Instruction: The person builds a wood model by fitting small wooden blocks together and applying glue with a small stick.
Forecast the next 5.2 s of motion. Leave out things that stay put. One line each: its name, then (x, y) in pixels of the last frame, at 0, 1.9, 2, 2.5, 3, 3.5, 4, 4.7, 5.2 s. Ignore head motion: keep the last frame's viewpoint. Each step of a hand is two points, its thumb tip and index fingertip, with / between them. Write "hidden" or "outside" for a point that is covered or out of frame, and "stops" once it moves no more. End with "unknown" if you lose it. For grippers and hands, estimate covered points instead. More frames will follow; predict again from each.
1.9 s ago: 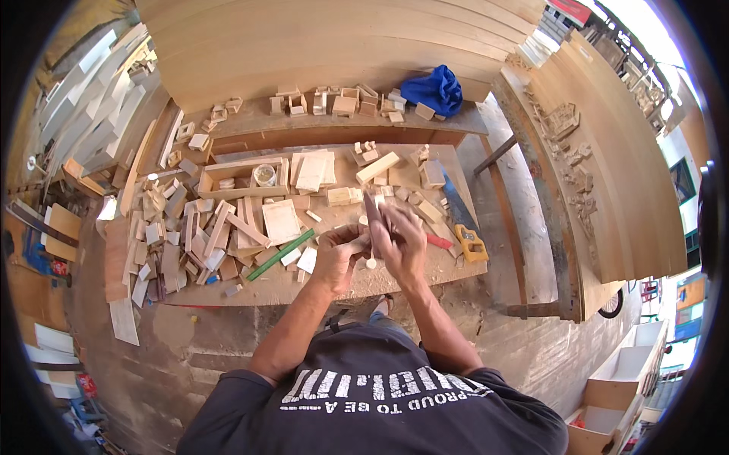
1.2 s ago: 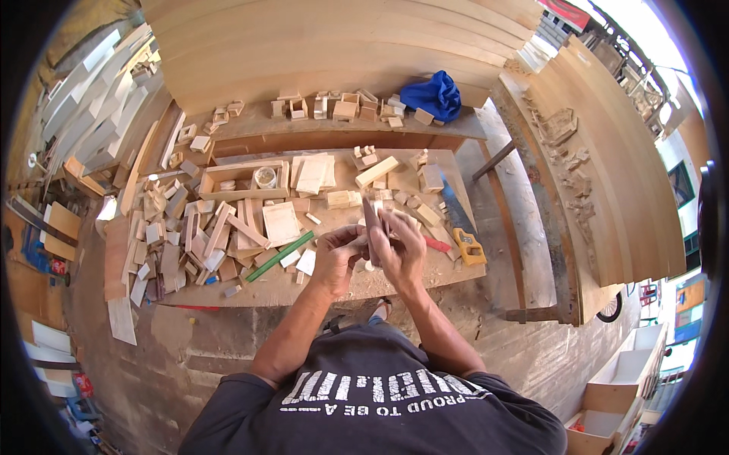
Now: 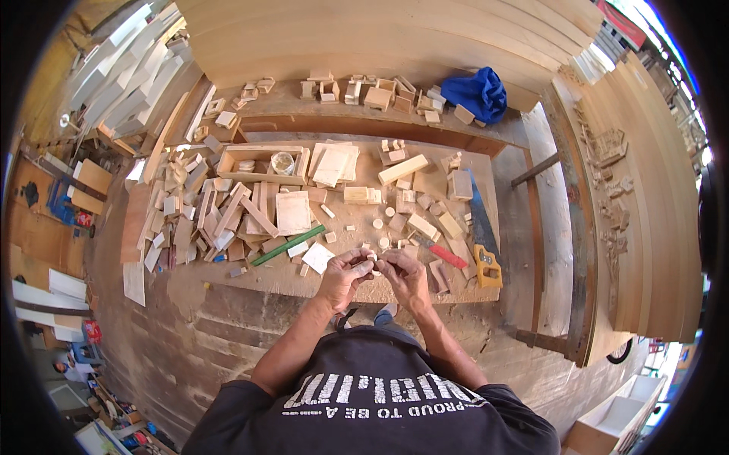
small wooden block piece: (370, 257) (425, 262) (437, 270) (403, 270) (419, 287) (411, 306) (407, 283) (371, 268) (354, 251)
wooden model of glued blocks: (362, 196) (369, 221) (387, 245) (352, 257) (366, 201) stops
left hand: (367, 262)/(372, 253) (342, 212)/(384, 207) (354, 241)/(385, 222) (339, 241)/(342, 245) (369, 204)/(365, 199) (371, 202)/(357, 191) (354, 208)/(347, 203) (356, 270)/(358, 269) (350, 242)/(352, 242)
right hand: (379, 266)/(379, 256) (436, 271)/(437, 265) (447, 275)/(448, 268) (403, 263)/(401, 263) (421, 282)/(420, 281) (411, 302)/(410, 301) (407, 281)/(406, 278) (371, 262)/(370, 259) (359, 247)/(362, 243)

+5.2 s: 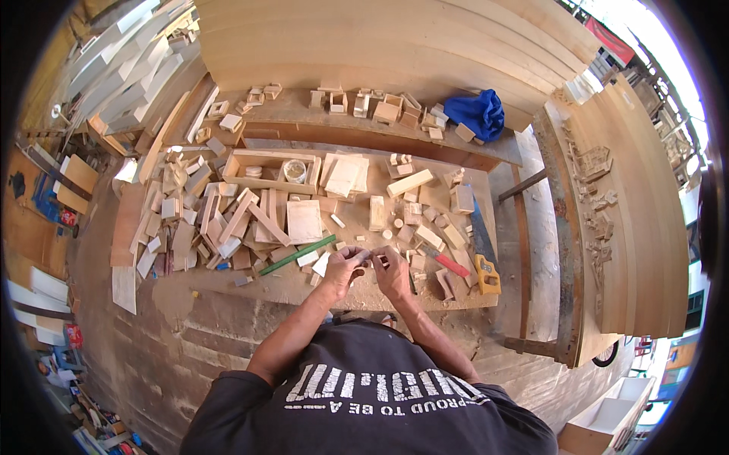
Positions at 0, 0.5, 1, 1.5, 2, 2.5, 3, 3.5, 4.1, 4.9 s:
small wooden block piece: (368, 260) (291, 226) (246, 217) (259, 212) (262, 236) hidden hidden hidden (358, 275) (364, 255)
thin glue applicator stick: hidden hidden hidden (305, 163) (371, 215) (385, 240) (388, 254) (395, 259) (400, 250) (400, 238)
left hand: (365, 252)/(366, 252) (289, 218)/(289, 216) (242, 216)/(244, 210) (256, 218)/(257, 205) (259, 233)/(260, 231) (280, 221)/(285, 216) (283, 215)/(284, 212) (330, 265)/(328, 256) (362, 284)/(363, 259) (372, 264)/(367, 244)
right hand: (374, 256)/(376, 252) (315, 198)/(317, 195) (302, 171)/(303, 168) (319, 161)/(317, 159) (389, 213)/(388, 214) (401, 239)/(400, 238) (404, 256)/(403, 256) (411, 257)/(410, 256) (410, 258)/(404, 253) (405, 252)/(397, 247)

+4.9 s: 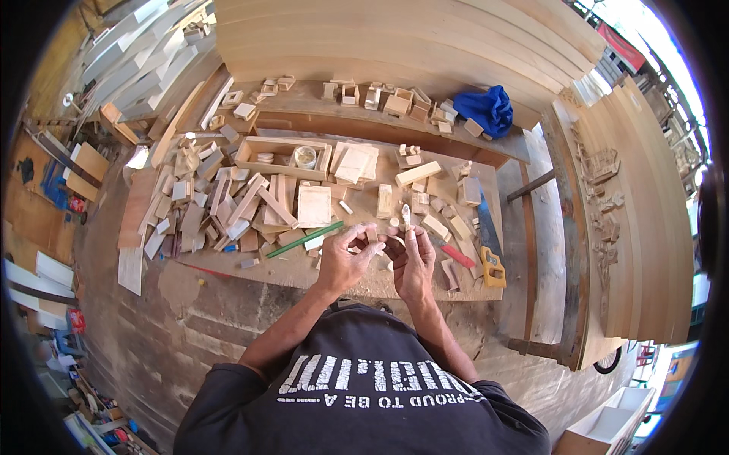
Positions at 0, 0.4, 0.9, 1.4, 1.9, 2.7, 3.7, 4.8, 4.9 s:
small wooden block piece: (371, 235) (365, 245) (373, 261) (380, 258) (383, 258) (376, 258) (379, 260) (339, 258) (340, 259)
thin glue applicator stick: (407, 220) (397, 221) (404, 244) (408, 254) (397, 255) (392, 257) (396, 259) (418, 274) (416, 277)
left hand: (378, 244)/(374, 225) (372, 253)/(368, 239) (379, 270)/(374, 252) (380, 267)/(384, 246) (382, 264)/(383, 249) (375, 265)/(374, 248) (376, 270)/(378, 249) (339, 265)/(338, 256) (338, 266)/(337, 258)
right hand: (412, 233)/(404, 228) (403, 234)/(394, 231) (407, 256)/(400, 253) (418, 264)/(413, 258) (412, 262)/(411, 255) (407, 256)/(405, 256) (410, 259)/(408, 259) (430, 273)/(429, 276) (429, 275)/(424, 277)

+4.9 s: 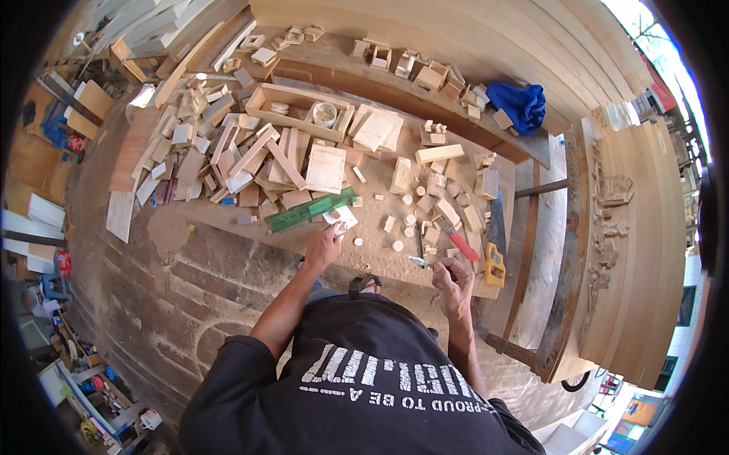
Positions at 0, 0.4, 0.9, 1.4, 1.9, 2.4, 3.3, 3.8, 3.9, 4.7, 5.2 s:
small wooden block piece: (342, 227) (336, 217) (317, 212) (308, 216) (318, 210) (361, 223) (334, 211) (360, 212) (362, 213) (242, 247) (298, 215)
thin glue applicator stick: (423, 264) (417, 265) (416, 262) (403, 252) (397, 254) (372, 221) (363, 192) (395, 204) (398, 202) hidden hidden
left hand: (339, 235)/(339, 227) (337, 219)/(333, 214) (322, 213)/(321, 211) (307, 211)/(310, 206) (316, 214)/(316, 201) (356, 229)/(361, 220) (324, 215)/(333, 199) (352, 221)/(361, 201) (353, 222)/(362, 204) (240, 245)/(240, 237) (295, 218)/(298, 209)
right hand: (437, 266)/(431, 266) (432, 268)/(426, 269) (428, 264)/(425, 267) (419, 252)/(414, 255) (413, 253)/(408, 257) (383, 224)/(373, 221) (380, 198)/(378, 199) (408, 219)/(408, 219) (409, 218)/(411, 219) (335, 117)/(340, 113) (424, 243)/(427, 242)

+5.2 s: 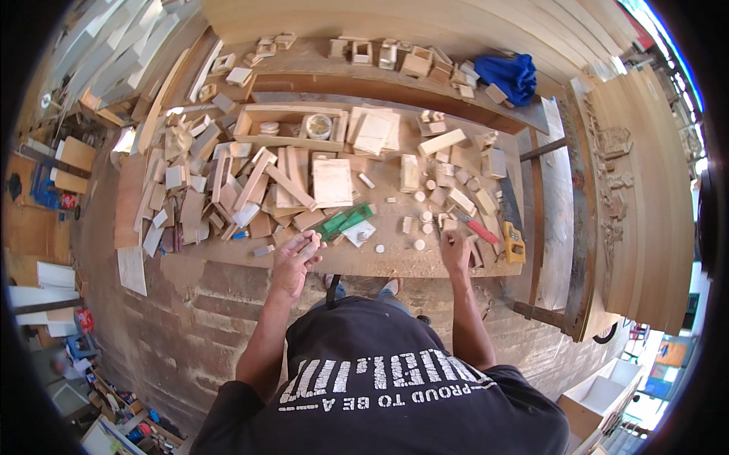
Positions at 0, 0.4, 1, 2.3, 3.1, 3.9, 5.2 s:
small wooden block piece: (316, 239) (332, 236) (348, 241) (376, 251) (373, 249) (375, 251) (376, 256)
red-handled knife: (481, 231) (481, 231) (481, 231) (403, 286) (399, 285) (401, 286) (466, 247)
left hand: (314, 243)/(314, 233) (329, 232)/(326, 225) (350, 245)/(349, 235) (379, 253)/(378, 251) (374, 249)/(374, 250) (376, 253)/(376, 252) (379, 255)/(378, 253)
right hand: (443, 236)/(444, 233) (416, 261)/(414, 256) (446, 240)/(448, 239) (396, 286)/(396, 282) (392, 283)/(394, 284) (395, 282)/(395, 279) (454, 246)/(462, 239)

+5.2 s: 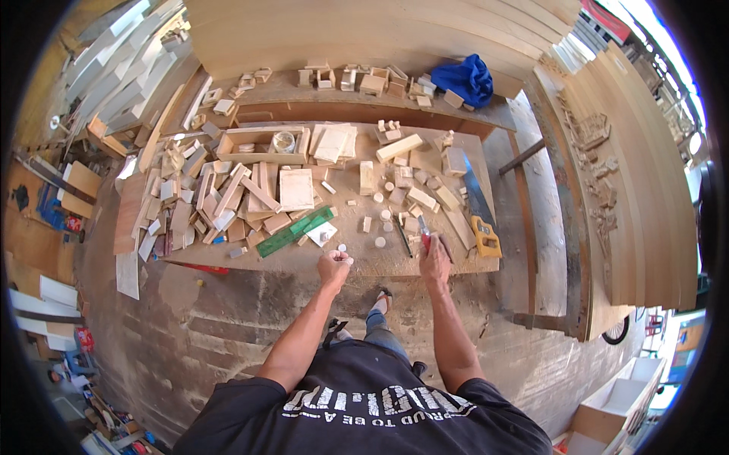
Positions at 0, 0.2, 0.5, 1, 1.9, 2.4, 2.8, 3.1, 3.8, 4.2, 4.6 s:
small wooden block piece: (345, 259) (339, 257) (313, 267) (292, 244) (244, 219) (232, 187) (262, 175) (299, 181) (328, 191) (310, 193) (262, 211)
thin glue applicator stick: hidden hidden hidden hidden hidden (293, 134) (279, 171) (312, 172) (344, 194) (347, 187) (396, 209)
red-handled knife: (425, 239) (431, 221) (445, 221) stops
left hand: (347, 259)/(347, 257) (344, 257)/(345, 256) (316, 263)/(320, 262) (292, 242)/(294, 238) (241, 215)/(247, 210) (230, 194)/(232, 180) (255, 187)/(257, 166) (289, 194)/(293, 173) (320, 206)/(317, 184) (303, 206)/(301, 187) (260, 217)/(258, 206)
right hand: (422, 245)/(430, 238) (433, 232)/(439, 217) (442, 229)/(443, 212) (340, 226)/(340, 220) (308, 149)/(311, 150) (297, 135)/(298, 131) (287, 172)/(287, 166) (329, 180)/(325, 173) (361, 201)/(360, 197) (366, 189)/(363, 188) (407, 213)/(403, 211)

